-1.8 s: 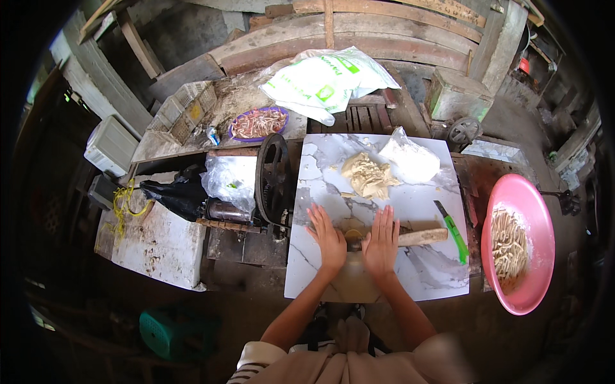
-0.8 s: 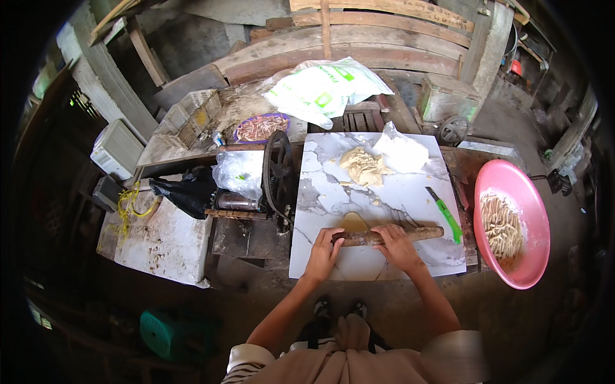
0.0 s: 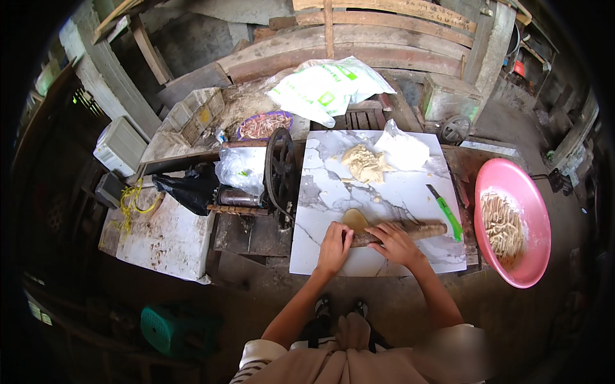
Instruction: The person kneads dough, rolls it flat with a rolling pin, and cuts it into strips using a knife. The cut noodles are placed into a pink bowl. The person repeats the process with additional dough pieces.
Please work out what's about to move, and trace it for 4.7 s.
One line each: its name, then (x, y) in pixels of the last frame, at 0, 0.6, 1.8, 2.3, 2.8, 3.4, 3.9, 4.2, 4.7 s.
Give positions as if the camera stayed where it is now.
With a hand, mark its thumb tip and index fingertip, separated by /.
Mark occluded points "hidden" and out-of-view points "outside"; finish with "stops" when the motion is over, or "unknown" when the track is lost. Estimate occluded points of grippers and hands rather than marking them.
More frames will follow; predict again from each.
wooden rolling pin: (392, 234) (394, 228) (393, 230) (394, 232) (396, 231) (394, 227) (394, 224) (390, 211) (389, 208)
left hand: (345, 229)/(345, 229) (345, 217)/(341, 217) (346, 231)/(333, 206) (345, 228)/(332, 204) (344, 227)/(343, 218) (344, 220)/(343, 215) (344, 220)/(342, 213) (340, 201)/(337, 193) (339, 199)/(337, 192)
right hand: (369, 249)/(369, 228) (364, 229)/(369, 217) (363, 232)/(370, 226) (363, 231)/(369, 227) (377, 210)/(380, 216) (377, 207)/(379, 212) (376, 207)/(378, 213) (373, 188)/(376, 195) (371, 191)/(374, 195)

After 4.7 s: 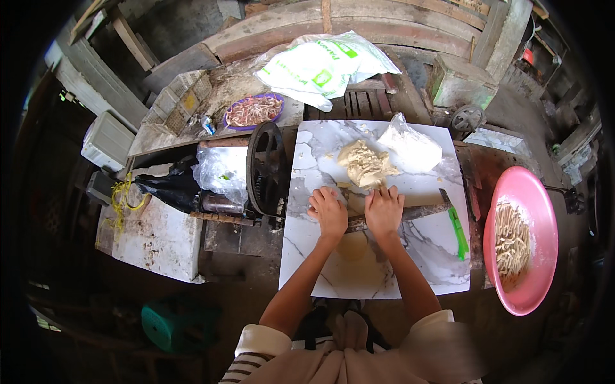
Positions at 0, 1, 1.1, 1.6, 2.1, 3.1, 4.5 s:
wooden rolling pin: (392, 217) (398, 235) (395, 224) (398, 244) (385, 247) (384, 242) (383, 233)
left hand: (336, 204)/(334, 195) (348, 230)/(335, 205) (345, 219)/(332, 195) (353, 251)/(353, 230) (337, 260)/(329, 251) (327, 240)/(319, 221) (331, 208)/(330, 204)
right hand: (373, 196)/(376, 200) (376, 232)/(382, 213) (373, 219)/(380, 201) (376, 256)/(382, 234) (370, 262)/(364, 244) (363, 240)/(369, 234) (375, 221)/(380, 217)

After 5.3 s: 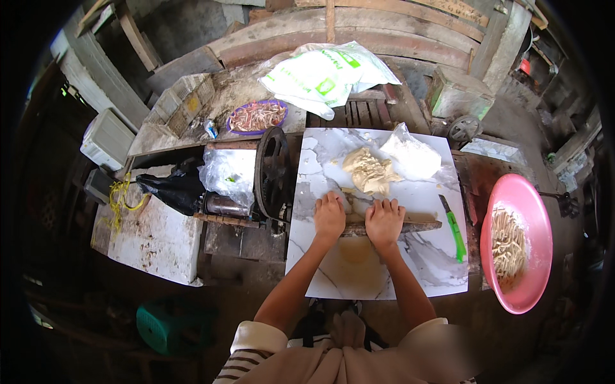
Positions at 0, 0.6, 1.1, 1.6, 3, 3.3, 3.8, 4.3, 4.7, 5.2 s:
left hand: (336, 203)/(337, 201) (342, 224)/(341, 221) (337, 196)/(333, 192) (336, 207)/(334, 200) (357, 226)/(354, 219) (354, 219)/(352, 216) (341, 194)/(342, 196) (349, 201)/(343, 206) (337, 206)/(335, 203) (338, 193)/(336, 186)
right hand: (373, 210)/(377, 208) (363, 245)/(377, 228) (366, 198)/(372, 207) (369, 208)/(374, 207) (364, 243)/(367, 225) (364, 243)/(366, 226) (375, 240)/(378, 221) (364, 202)/(372, 203) (369, 205)/(374, 208) (371, 192)/(377, 193)

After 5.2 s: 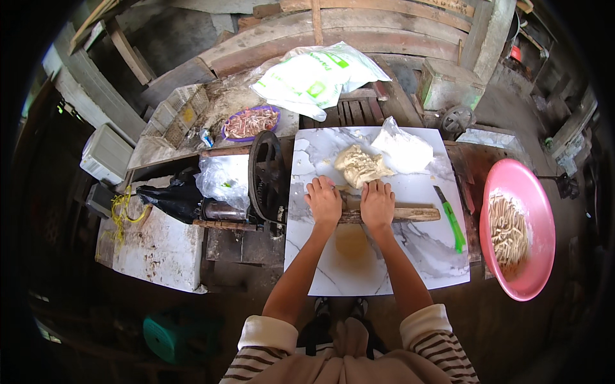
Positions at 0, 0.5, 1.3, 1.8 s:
wooden rolling pin: (383, 215) (385, 235) (383, 238) (385, 251)
left hand: (332, 192)/(329, 185) (339, 235)/(337, 221) (349, 222)/(348, 220) (350, 212)/(350, 207)
right hand: (364, 188)/(370, 188) (361, 237)/(371, 217) (366, 250)/(369, 231) (373, 262)/(371, 247)

